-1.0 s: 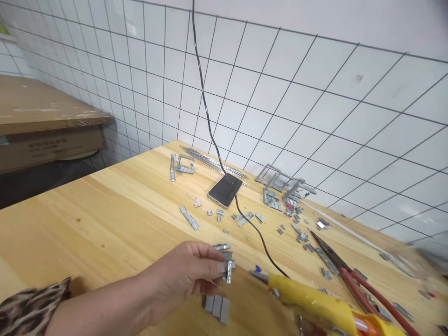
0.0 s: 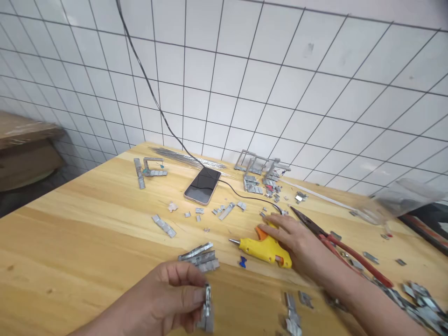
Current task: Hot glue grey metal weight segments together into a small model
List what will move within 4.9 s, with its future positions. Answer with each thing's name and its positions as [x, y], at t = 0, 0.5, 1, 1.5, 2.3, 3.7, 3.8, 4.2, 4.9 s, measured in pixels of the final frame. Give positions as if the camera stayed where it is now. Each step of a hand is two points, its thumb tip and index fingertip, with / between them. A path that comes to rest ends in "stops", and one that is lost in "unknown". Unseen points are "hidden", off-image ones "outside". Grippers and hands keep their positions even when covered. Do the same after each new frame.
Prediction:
narrow grey metal segment: [207, 301] [217, 332] [236, 312] [227, 317] [222, 315] [222, 316] stops
left hand: [210, 290]/[205, 286] [221, 320]/[215, 313] [211, 309]/[207, 314] [195, 326]/[210, 319] [206, 322]/[209, 327] [197, 318]/[199, 328] [199, 317]/[200, 328] [202, 314]/[201, 329] [188, 323]/[210, 300]
right hand: [279, 238]/[261, 227] outside/[225, 296] [241, 319]/[232, 306] [233, 320]/[234, 324] [224, 318]/[223, 317] [225, 320]/[231, 321] [224, 319]/[230, 321] [223, 316]/[222, 318] [247, 306]/[240, 302]

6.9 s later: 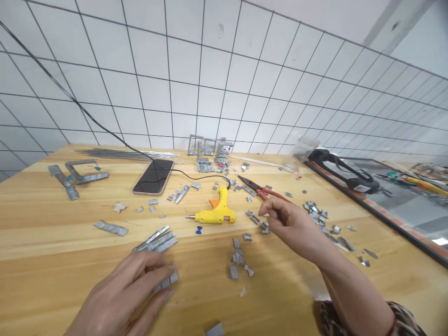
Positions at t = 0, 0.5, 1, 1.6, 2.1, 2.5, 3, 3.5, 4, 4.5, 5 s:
small grey metal piece: hidden hidden [238, 259] [238, 263] [216, 273] [202, 302] [196, 307] [197, 306] [196, 310] [190, 278] [184, 273]
small grey metal piece: hidden hidden hidden [265, 225] [236, 252] [217, 286] [206, 293] [204, 302] [205, 304] [196, 274] hidden
right hand: [268, 220]/[261, 218] [269, 215]/[261, 216] [267, 232]/[260, 236] [263, 225]/[262, 227] [237, 254]/[225, 245] [214, 284]/[214, 284] [216, 301]/[209, 304] [209, 299]/[201, 308] [204, 309]/[196, 305] [194, 276]/[188, 277] [188, 268]/[184, 275]

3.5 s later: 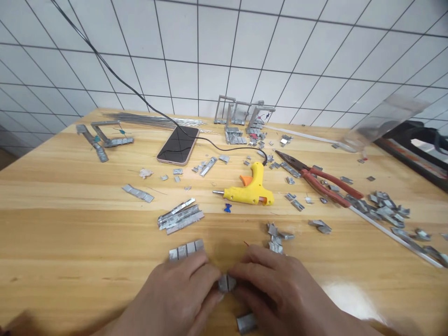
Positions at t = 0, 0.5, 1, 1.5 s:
small grey metal piece: [223, 283] [222, 285] [217, 255] [209, 247]
small grey metal piece: [232, 282] [232, 283] [224, 253] hidden
left hand: [214, 281]/[218, 292] [180, 259]/[190, 253] [168, 264]/[180, 261] [176, 264]/[188, 259]
right hand: [238, 281]/[228, 286] [231, 288]/[222, 282] [222, 255]/[215, 254] [214, 244]/[209, 249]

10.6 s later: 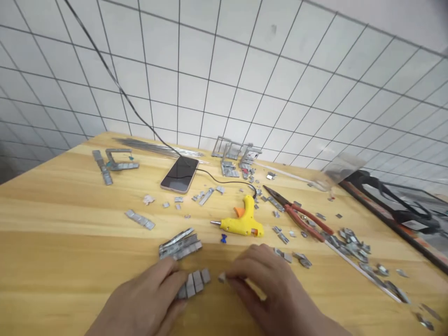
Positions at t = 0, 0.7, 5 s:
tiny grey metal square: [222, 277] [209, 291] [224, 290]
right hand: [233, 270]/[228, 278] [215, 288]/[213, 291] [228, 293]/[217, 290]

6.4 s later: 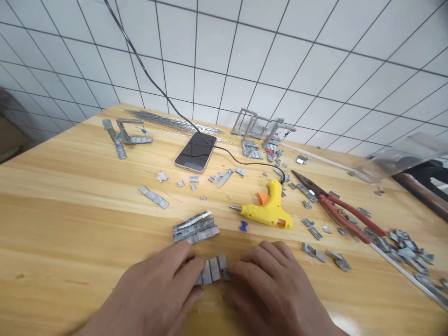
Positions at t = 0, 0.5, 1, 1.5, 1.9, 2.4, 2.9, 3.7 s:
tiny grey metal square: [227, 275] [232, 295] [224, 278] [225, 276] stops
left hand: [192, 280]/[201, 282] [194, 281]/[199, 290] [193, 280]/[201, 285] [195, 279]/[205, 278] [195, 277]/[205, 280] [195, 278]/[205, 281] [196, 277]/[205, 282] [196, 279]/[209, 278]
right hand: [230, 280]/[229, 277] [235, 289]/[229, 292] [234, 276]/[227, 277] [242, 278]/[230, 267] [236, 278]/[234, 281] [235, 277]/[225, 262] [226, 278]/[230, 267] [235, 271]/[228, 266]

